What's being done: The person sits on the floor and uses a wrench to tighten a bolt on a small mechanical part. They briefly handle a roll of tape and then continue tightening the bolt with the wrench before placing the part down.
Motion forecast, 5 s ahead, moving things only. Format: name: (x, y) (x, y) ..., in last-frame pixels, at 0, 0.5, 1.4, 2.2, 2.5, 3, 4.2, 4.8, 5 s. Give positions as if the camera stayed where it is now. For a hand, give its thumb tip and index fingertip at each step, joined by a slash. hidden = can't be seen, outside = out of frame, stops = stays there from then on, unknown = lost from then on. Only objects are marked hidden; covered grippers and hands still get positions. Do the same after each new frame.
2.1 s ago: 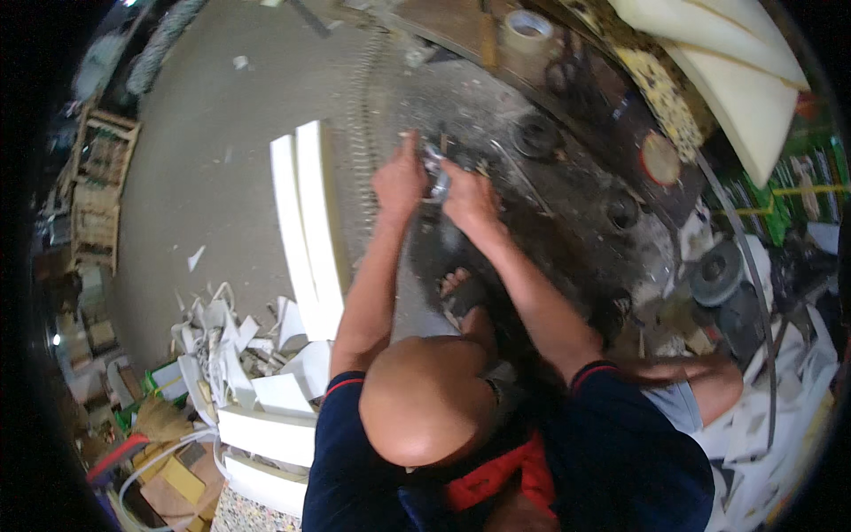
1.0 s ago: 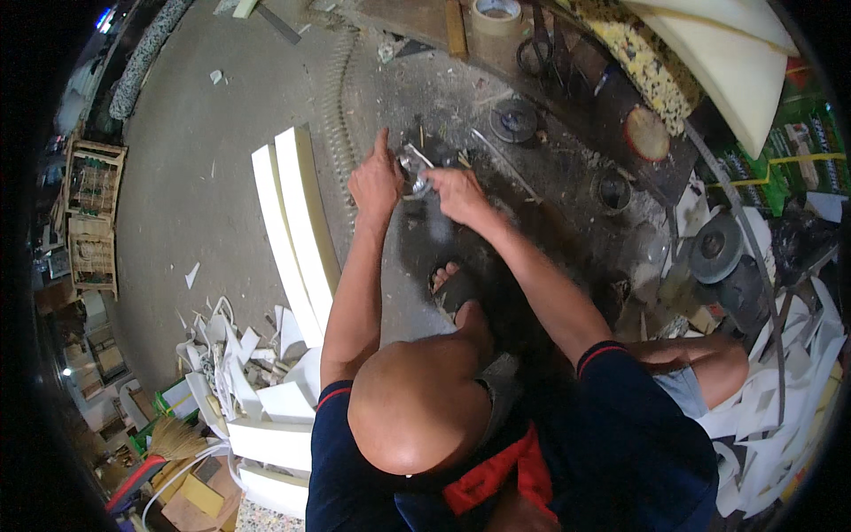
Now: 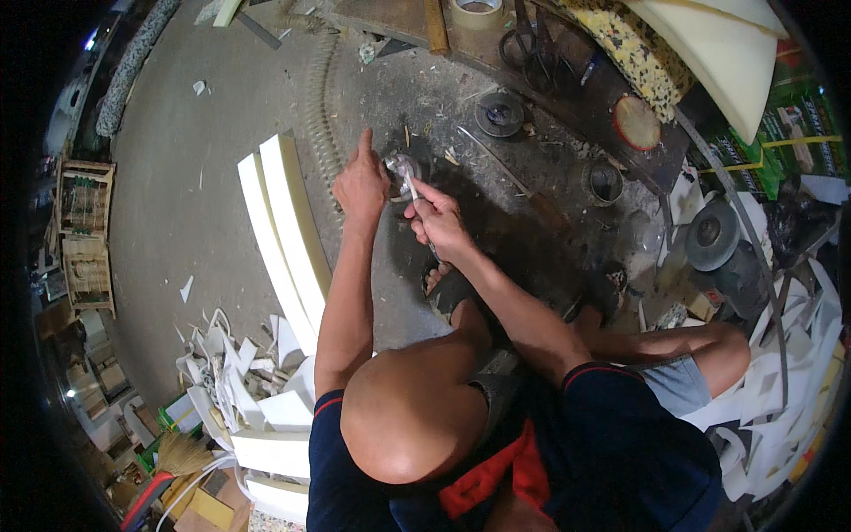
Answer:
white toothbrush-like tool: (416, 202) (413, 207) hidden (612, 191) (607, 190) (579, 178) (414, 169) (418, 206) (415, 197)
left hand: (376, 156)/(368, 130) (371, 157)/(363, 133) (383, 159)/(370, 132) (387, 161)/(377, 142) (377, 151)/(370, 151) (375, 155)/(361, 135) stops
right hand: (412, 191)/(405, 170) (413, 206)/(402, 185) (598, 165)/(606, 168) (618, 207)/(622, 197) (609, 207)/(613, 195) (579, 195)/(580, 182) (422, 176)/(413, 165) (409, 183)/(403, 180) (409, 179)/(404, 176)

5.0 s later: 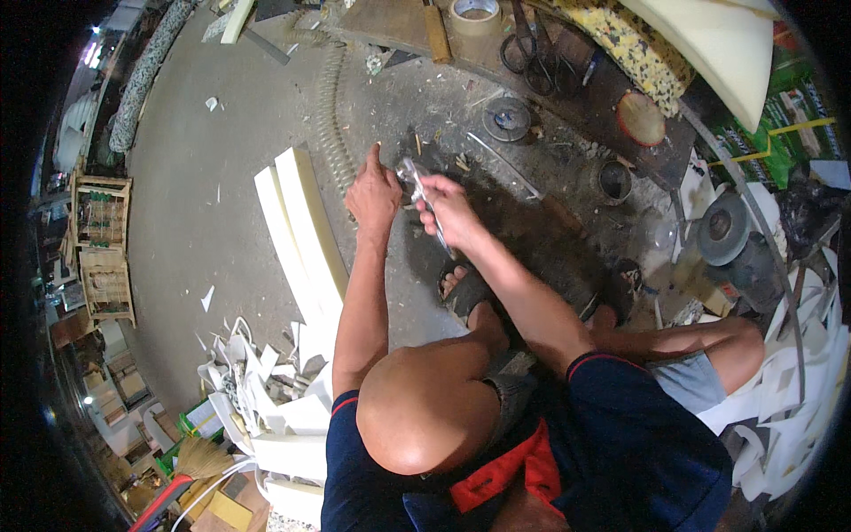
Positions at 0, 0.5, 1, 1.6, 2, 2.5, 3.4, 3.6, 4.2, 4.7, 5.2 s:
white toothbrush-like tool: (428, 203) (418, 211) (420, 209) (431, 182) (437, 188) (436, 212) (422, 158) (424, 167) (441, 177) (426, 193) (419, 191)
right hand: (421, 187)/(416, 184) (417, 191)/(413, 184) (416, 192)/(413, 184) (433, 183)/(419, 174) (432, 183)/(420, 176) (434, 204)/(423, 196) (433, 173)/(421, 159) (435, 176)/(423, 166) (447, 180)/(437, 170) (425, 198)/(416, 193) (417, 186)/(408, 185)

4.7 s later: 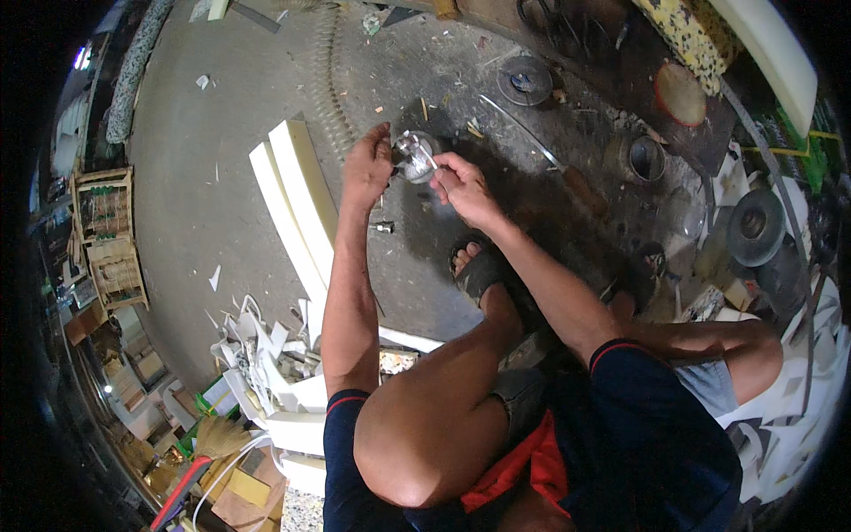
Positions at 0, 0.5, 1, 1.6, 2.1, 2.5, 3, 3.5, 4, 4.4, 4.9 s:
white toothbrush-like tool: (433, 165) (425, 164) (427, 172) (445, 159) (421, 135) (440, 137) (439, 160) (447, 162) (440, 175) (430, 176) (428, 188)
left hand: (384, 139)/(385, 126) (385, 132)/(385, 118) (384, 128)/(374, 111) (385, 124)/(373, 110) (385, 125)/(376, 112) (382, 124)/(373, 111) (383, 127)/(375, 115) (395, 124)/(385, 114) (392, 124)/(382, 119) (384, 122)/(377, 115) (384, 124)/(378, 118)
right hand: (432, 171)/(422, 164) (423, 158)/(413, 157) (421, 159)/(412, 158) (443, 179)/(434, 163) (444, 159)/(428, 144) (442, 149)/(426, 131) (437, 165)/(428, 153) (440, 154)/(432, 143) (430, 164)/(422, 149) (426, 169)/(418, 153) (421, 176)/(415, 149)

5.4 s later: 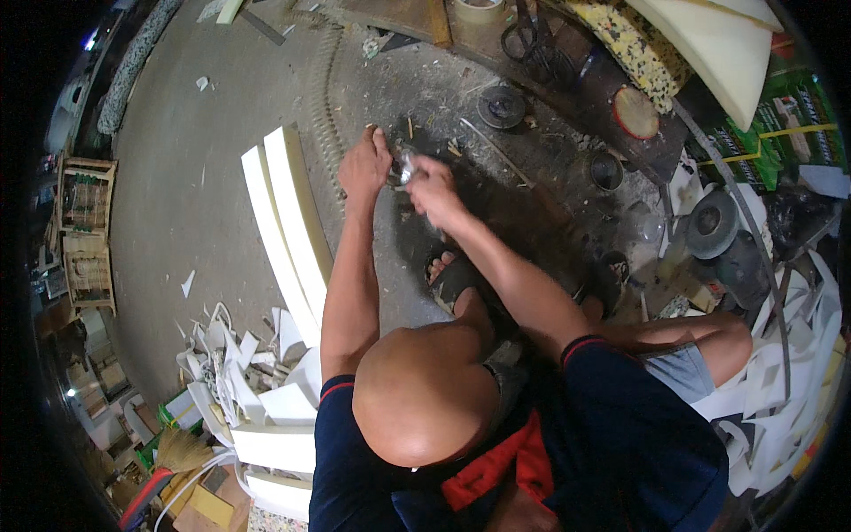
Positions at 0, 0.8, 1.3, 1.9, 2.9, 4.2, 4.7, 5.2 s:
white toothbrush-like tool: (422, 190) (416, 142) (415, 144) (434, 165) (421, 198) (420, 155) (435, 172) (426, 131)
left hand: (377, 131)/(371, 130) (359, 124)/(370, 126) (353, 126)/(366, 124) (355, 125)/(372, 131) stops
right hand: (409, 180)/(405, 159) (429, 168)/(419, 145) (437, 150)/(418, 141) (436, 168)/(423, 153) (411, 177)/(403, 161) (427, 172)/(412, 151) (447, 168)/(424, 153) (445, 143)/(427, 132)

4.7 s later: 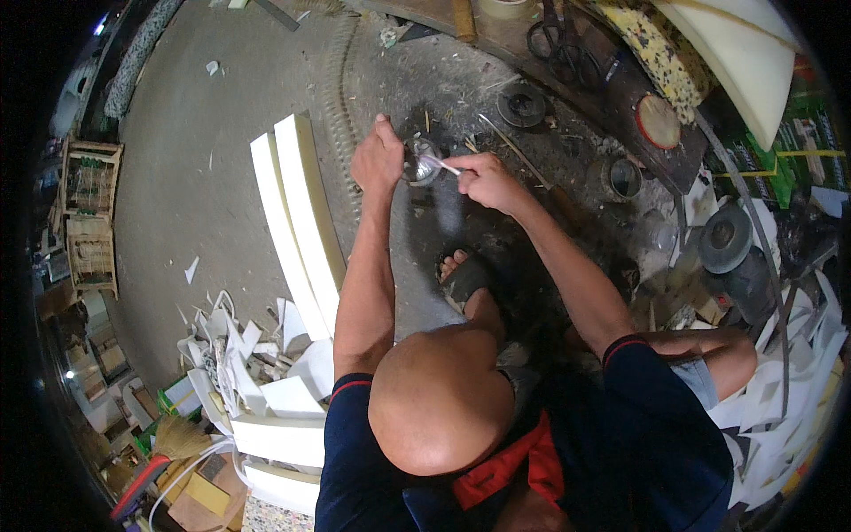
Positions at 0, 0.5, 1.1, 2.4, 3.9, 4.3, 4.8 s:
white toothbrush-like tool: (452, 169) (445, 126) (435, 153) (433, 170) (429, 143) (425, 131) (429, 137)
right hand: (465, 166)/(442, 149) (464, 139)/(446, 127) (447, 164)/(434, 154) (435, 181)/(421, 166) (449, 165)/(438, 147) (445, 159)/(431, 139) (447, 147)/(430, 135)

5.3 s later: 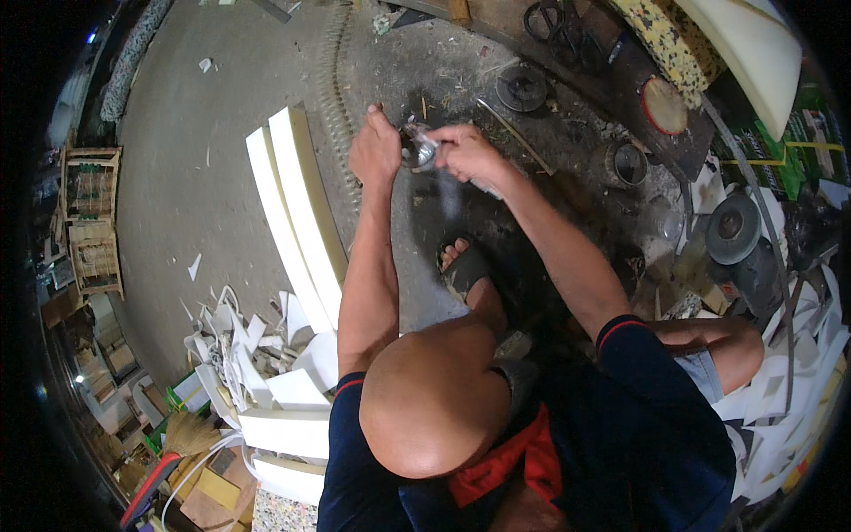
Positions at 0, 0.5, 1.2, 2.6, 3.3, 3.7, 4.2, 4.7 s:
white toothbrush-like tool: (447, 150) (445, 153) (508, 189) (632, 164) hidden hidden hidden hidden
clear plastic cup: (661, 219) (661, 219) (661, 219) (679, 230) (647, 166) (638, 159) (635, 158) (633, 154)
left hand: (372, 110)/(381, 111) (372, 109)/(382, 114) (388, 97)/(383, 92) (552, 333)/(516, 290) (525, 364)/(485, 319) (504, 396)/(460, 334) (489, 409)/(448, 348) (467, 409)/(426, 347)
right hand: (440, 156)/(426, 142) (439, 148)/(425, 128) (502, 184)/(493, 168) (673, 223)/(692, 223) (643, 171)/(675, 163) (634, 164)/(668, 149) (624, 163)/(660, 143) (600, 175)/(654, 175)

